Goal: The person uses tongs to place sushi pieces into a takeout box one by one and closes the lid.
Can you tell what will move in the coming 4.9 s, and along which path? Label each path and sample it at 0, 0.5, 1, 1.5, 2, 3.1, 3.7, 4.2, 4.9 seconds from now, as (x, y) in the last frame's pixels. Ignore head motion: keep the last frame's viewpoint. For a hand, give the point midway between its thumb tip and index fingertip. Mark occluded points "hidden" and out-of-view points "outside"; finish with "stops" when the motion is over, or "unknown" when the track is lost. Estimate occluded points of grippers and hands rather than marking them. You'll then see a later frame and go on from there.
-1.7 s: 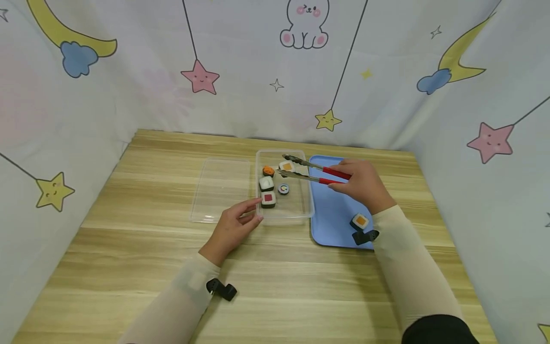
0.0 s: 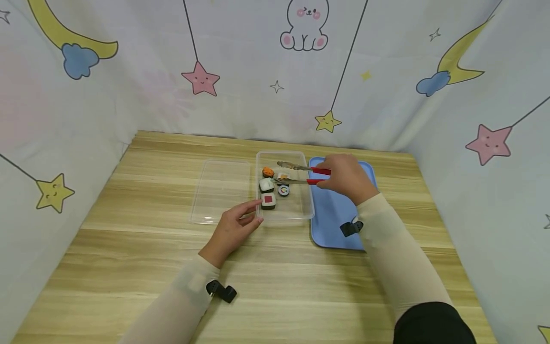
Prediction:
red-handled metal tongs: (309, 176) (339, 178) (386, 219) (398, 240) (398, 241) (358, 203) (327, 194) (316, 192) (322, 185)
square sushi piece with orange center: (360, 224) (360, 224) (360, 224) (360, 224) (362, 223) (321, 189) (291, 193) (285, 200) (285, 202)
right hand: (311, 179) (343, 183) (385, 222) (397, 244) (397, 246) (362, 207) (329, 197) (317, 195) (323, 191)

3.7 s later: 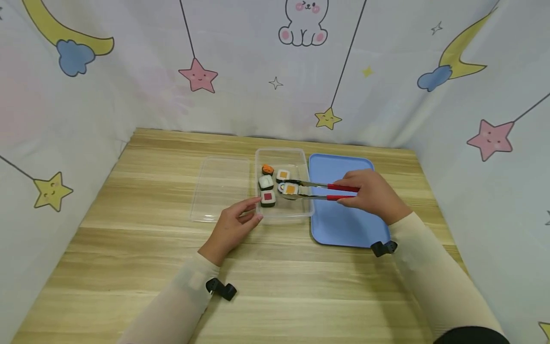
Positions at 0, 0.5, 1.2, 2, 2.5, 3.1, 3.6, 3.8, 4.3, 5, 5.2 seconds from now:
red-handled metal tongs: (327, 191) (316, 190) (321, 183) (407, 212) (404, 214) stops
right hand: (329, 195) (317, 192) (323, 188) (401, 216) (401, 221) (377, 193) (258, 187) (234, 192) (225, 190) stops

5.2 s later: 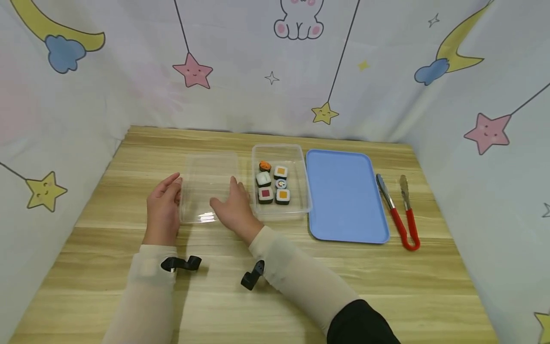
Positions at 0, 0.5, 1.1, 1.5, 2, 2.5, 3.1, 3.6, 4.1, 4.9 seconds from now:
clear plastic lid: (210, 187) (208, 181) (209, 177) (216, 178) (229, 172) (240, 163) (259, 160) (266, 165) (271, 170) (275, 177)
left hand: (180, 175) (176, 176) (182, 176) (190, 176) (202, 174) (215, 168) (229, 168) (236, 168) (237, 169) (237, 165)
right hand: (220, 186) (221, 182) (231, 175) (239, 175) (254, 172) (268, 166) (284, 165) (290, 166) (294, 164) (297, 165)

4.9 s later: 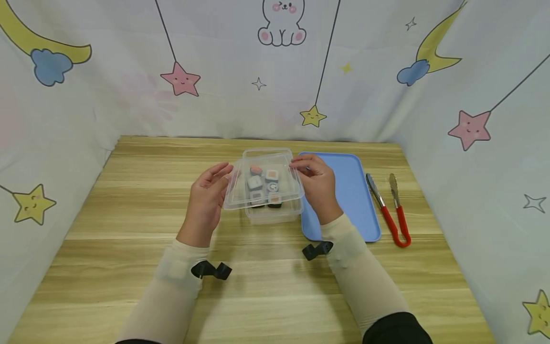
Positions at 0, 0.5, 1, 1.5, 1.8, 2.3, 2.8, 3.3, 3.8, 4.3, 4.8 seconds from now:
left hand: (226, 169) (231, 171) (232, 170) (235, 172) (239, 174) (243, 178) (247, 180) stops

